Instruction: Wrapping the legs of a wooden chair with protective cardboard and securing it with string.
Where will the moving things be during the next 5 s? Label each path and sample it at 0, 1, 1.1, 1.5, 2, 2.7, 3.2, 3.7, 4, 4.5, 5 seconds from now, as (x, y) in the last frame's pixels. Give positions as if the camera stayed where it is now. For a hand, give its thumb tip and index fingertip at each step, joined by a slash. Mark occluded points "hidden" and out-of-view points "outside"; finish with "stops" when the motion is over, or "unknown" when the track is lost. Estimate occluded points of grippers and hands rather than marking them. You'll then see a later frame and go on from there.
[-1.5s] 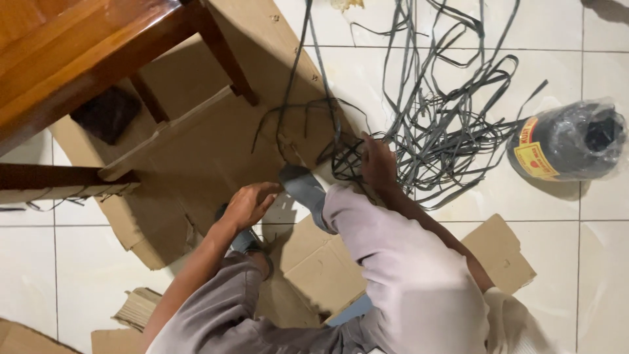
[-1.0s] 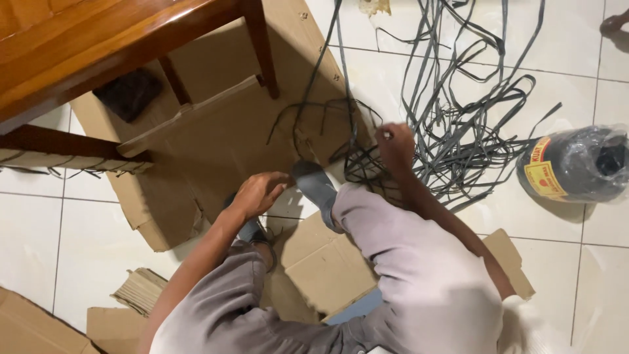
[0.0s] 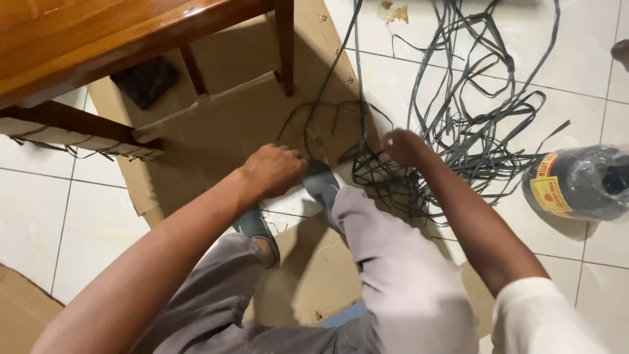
short black plastic string: (319, 163) (302, 156) (302, 156) (309, 140) (308, 146) (290, 124) (285, 119) (288, 113) (284, 95) (286, 111) (283, 102)
left hand: (296, 180)/(296, 173) (307, 143)/(315, 149) (297, 137)/(308, 147) (306, 147)/(310, 155) (270, 107)/(264, 88) (279, 110)/(272, 101) (281, 95)/(259, 82) (282, 96)/(273, 88) (285, 96)/(279, 91) (284, 97)/(278, 89) (286, 101)/(286, 96)
right hand: (385, 151)/(386, 153) (321, 182)/(307, 175) (321, 167)/(312, 166) (301, 109)/(297, 121) (307, 139)/(309, 142) (293, 105)/(288, 109) (285, 101)/(284, 108) (294, 115)/(288, 119) (287, 88)/(292, 102) (293, 117)/(292, 115) (284, 108)/(282, 103)

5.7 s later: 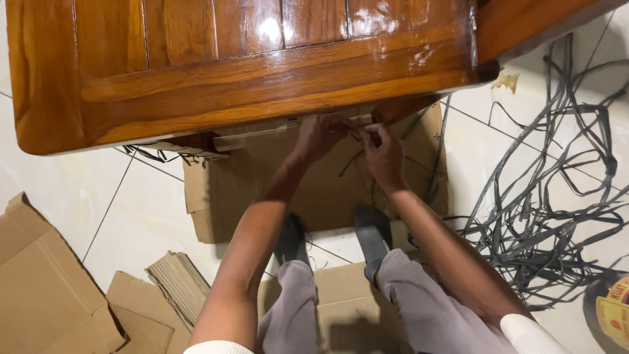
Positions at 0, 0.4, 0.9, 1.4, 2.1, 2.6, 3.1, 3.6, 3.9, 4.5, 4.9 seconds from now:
left hand: (349, 131)/(353, 124) (352, 131)/(355, 119) (339, 119)/(336, 110) (332, 107)/(325, 99) (345, 118)/(343, 120) (346, 127)/(348, 118) (347, 125)/(349, 119) (344, 123)/(345, 119) (344, 129)/(344, 120) (341, 121)/(338, 116) (337, 117)/(335, 110)
right hand: (363, 133)/(366, 131) (360, 134)/(359, 135) (363, 132)/(363, 135) (368, 148)/(360, 138) (356, 136)/(349, 125) (354, 129)/(359, 129) (357, 128)/(359, 123) (353, 132)/(349, 130) (353, 127)/(346, 129) (360, 142)/(355, 140) (357, 150)/(353, 146)

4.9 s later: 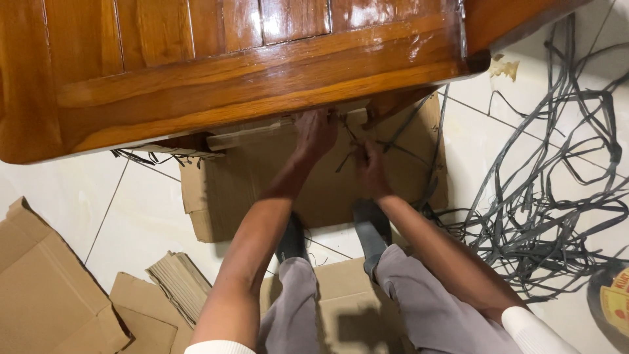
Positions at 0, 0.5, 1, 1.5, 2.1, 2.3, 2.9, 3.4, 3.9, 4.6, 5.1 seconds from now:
short black plastic string: (346, 125) (351, 130) (359, 137) (367, 145) stops
short black plastic string: hidden hidden hidden hidden hidden hidden hidden hidden (511, 251) (516, 230) (415, 204)
left hand: (335, 115)/(333, 107) (346, 125)/(339, 116) (337, 125)/(328, 106) (425, 226)/(428, 217) (389, 242)/(388, 233) (392, 242)/(391, 235) (410, 222)/(409, 217) (413, 228)/(408, 219) (403, 223)/(405, 209) (407, 222)/(404, 214) (402, 194)/(403, 199)
right hand: (355, 148)/(352, 144) (362, 150)/(358, 149) (395, 163)/(397, 159) (501, 225)/(501, 224) (511, 233)/(514, 230) (501, 243)/(503, 236) (456, 229)/(458, 215) (498, 223)/(501, 216) (507, 246)/(513, 241) (511, 223)/(512, 227) (423, 211)/(428, 214)

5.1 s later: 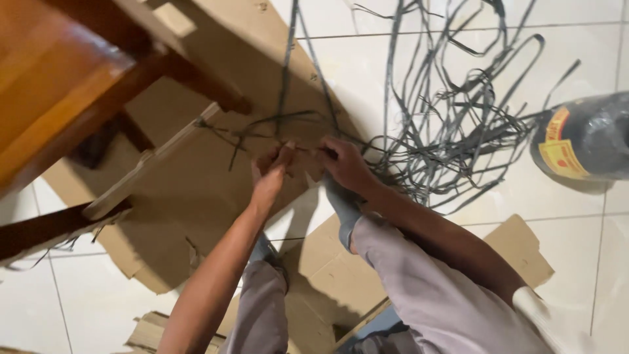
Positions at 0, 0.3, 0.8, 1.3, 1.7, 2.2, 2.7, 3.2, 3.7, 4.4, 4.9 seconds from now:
short black plastic string: (307, 149) (262, 154) (223, 149) (226, 156) (202, 134) (193, 113) (192, 119) (203, 135) (202, 138) (182, 117) (183, 120)
left hand: (290, 146)/(296, 150) (227, 145)/(227, 140) (169, 129)/(167, 125) (174, 121)/(172, 112) (169, 110)/(166, 108) (184, 120)/(180, 114) (171, 121)/(172, 116) (178, 116)/(180, 117) (184, 116)/(180, 108) (181, 120)/(178, 115) (176, 119)/(172, 110)
right hand: (316, 153)/(323, 153) (298, 163)/(309, 169) (224, 148)/(215, 148) (210, 129)/(206, 133) (209, 137)/(200, 137) (192, 65)/(187, 69) (217, 120)/(218, 113) (204, 129)/(211, 137) (217, 144)/(213, 140) (187, 113)/(184, 109) (188, 121)/(188, 121)

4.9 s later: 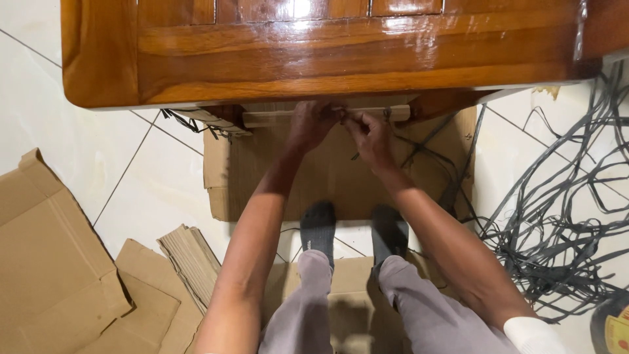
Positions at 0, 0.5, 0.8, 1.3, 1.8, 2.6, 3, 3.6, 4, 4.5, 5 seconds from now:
left hand: (340, 112)/(341, 103) (341, 114)/(339, 109) (333, 101)/(332, 91) (330, 103)/(330, 97) (328, 103)/(327, 97) (337, 113)/(341, 102) (338, 113)/(337, 106) stops
right hand: (348, 119)/(345, 119) (353, 110)/(348, 116) (355, 121)/(351, 122) (354, 136)/(349, 132) (358, 124)/(358, 129) (348, 112)/(347, 109) (347, 107)/(351, 107) (345, 115)/(347, 109) stops

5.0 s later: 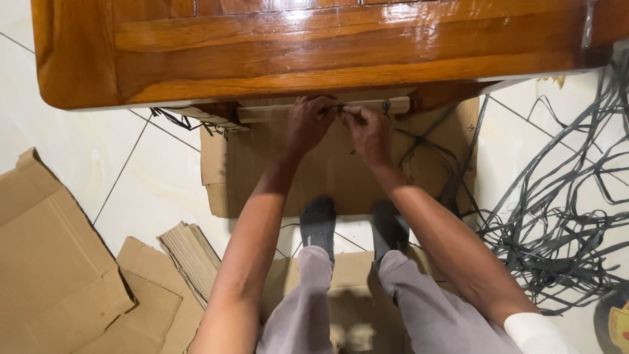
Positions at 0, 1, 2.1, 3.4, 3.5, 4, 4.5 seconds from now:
short black plastic string: (340, 109) (343, 123) (347, 135) stops
black plastic string length: hidden hidden hidden (527, 270) (550, 268) outside outside
left hand: (334, 109)/(335, 101) (335, 109)/(334, 101) (402, 173)/(409, 151) (433, 301)/(434, 293) (434, 300)/(435, 292) (438, 295)/(441, 288) (430, 269)/(427, 263)
right hand: (345, 114)/(345, 109) (353, 149)/(354, 144) (431, 215)/(431, 211) (510, 268)/(513, 273) (537, 268)/(537, 269) outside outside

